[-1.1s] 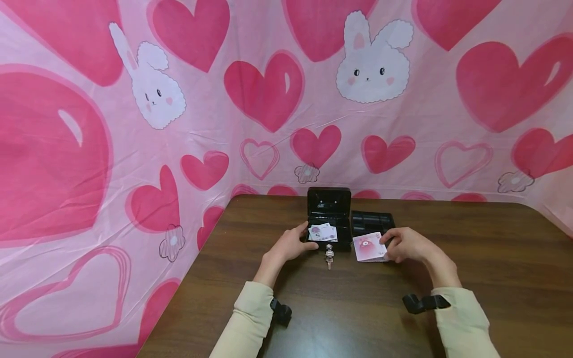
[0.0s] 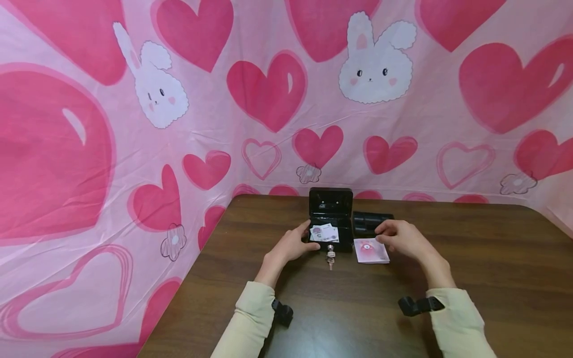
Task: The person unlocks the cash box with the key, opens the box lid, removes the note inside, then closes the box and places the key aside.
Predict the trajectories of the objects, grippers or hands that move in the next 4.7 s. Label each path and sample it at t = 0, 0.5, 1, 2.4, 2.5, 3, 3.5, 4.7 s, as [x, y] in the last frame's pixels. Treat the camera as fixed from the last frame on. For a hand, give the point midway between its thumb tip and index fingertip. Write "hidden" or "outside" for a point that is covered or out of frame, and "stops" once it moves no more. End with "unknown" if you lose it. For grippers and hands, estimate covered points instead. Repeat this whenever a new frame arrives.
right hand: [378, 238] [368, 232] [354, 229] [333, 231] [332, 232] [328, 235] [328, 234] [330, 227]

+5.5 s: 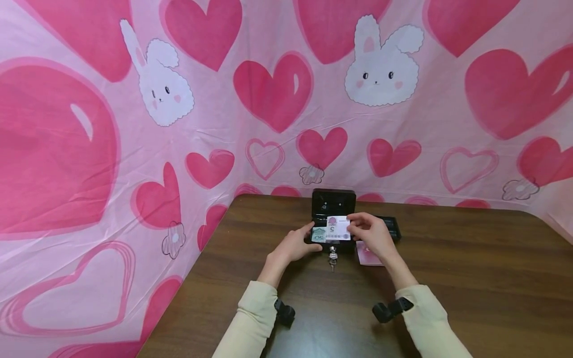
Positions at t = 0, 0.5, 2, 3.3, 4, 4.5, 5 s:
purple 5 banknote: [338, 228] [345, 231] [373, 229] [394, 244] [397, 250] [400, 251] [401, 252]
right hand: [348, 224] [354, 224] [384, 221] [402, 234] [405, 241] [408, 242] [411, 241]

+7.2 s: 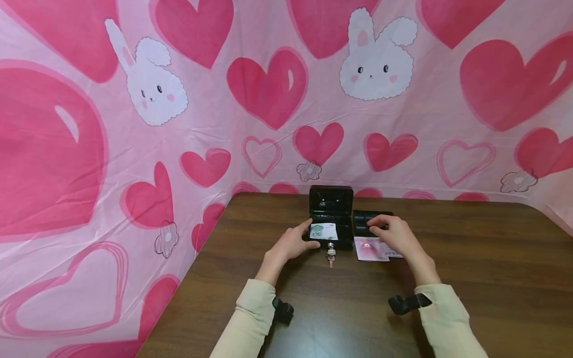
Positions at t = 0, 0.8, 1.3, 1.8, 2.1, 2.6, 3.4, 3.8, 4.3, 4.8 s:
right hand: [372, 228] [355, 229] [350, 230] [341, 230] [338, 229] [335, 230] [328, 228] [330, 226] [334, 221] [340, 219]

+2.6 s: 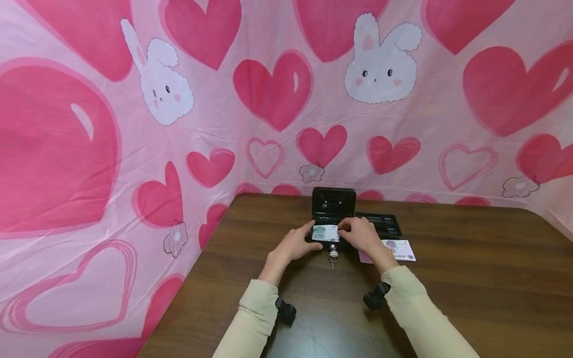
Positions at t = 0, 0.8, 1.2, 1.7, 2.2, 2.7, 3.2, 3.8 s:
green 50 banknote: [326, 233] [325, 232] [327, 231] [330, 228] [334, 226] [339, 226] [341, 225] [347, 225]
right hand: [339, 231] [332, 228] [334, 226] [339, 221] [344, 219] [350, 218] [355, 216] [362, 217]

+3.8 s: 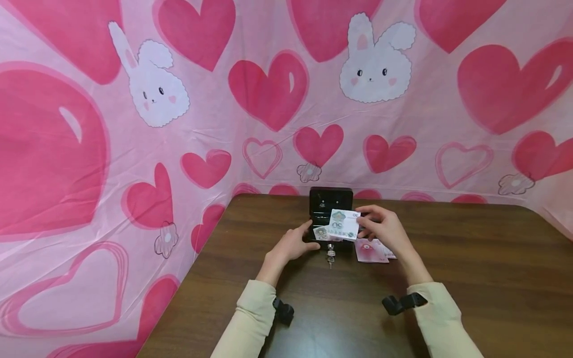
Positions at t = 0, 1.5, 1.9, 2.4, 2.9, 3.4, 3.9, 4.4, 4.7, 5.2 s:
green 50 banknote: [344, 225] [357, 247] [362, 253] [367, 264] [374, 274] [378, 275] [371, 275] stops
right hand: [358, 216] [370, 239] [376, 246] [380, 255] [384, 263] [386, 263] [379, 249] [371, 244] [366, 241] [355, 237]

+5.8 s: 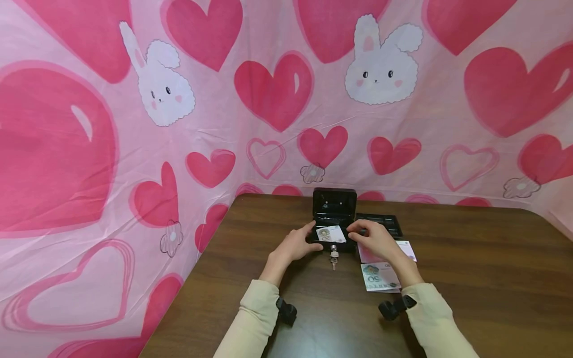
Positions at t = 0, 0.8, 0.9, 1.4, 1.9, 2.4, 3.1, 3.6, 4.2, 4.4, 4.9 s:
right hand: [351, 234] [343, 231] [343, 232] [341, 233] [339, 232] [336, 234] [332, 233] [335, 229] [340, 225] [343, 223] [347, 221]

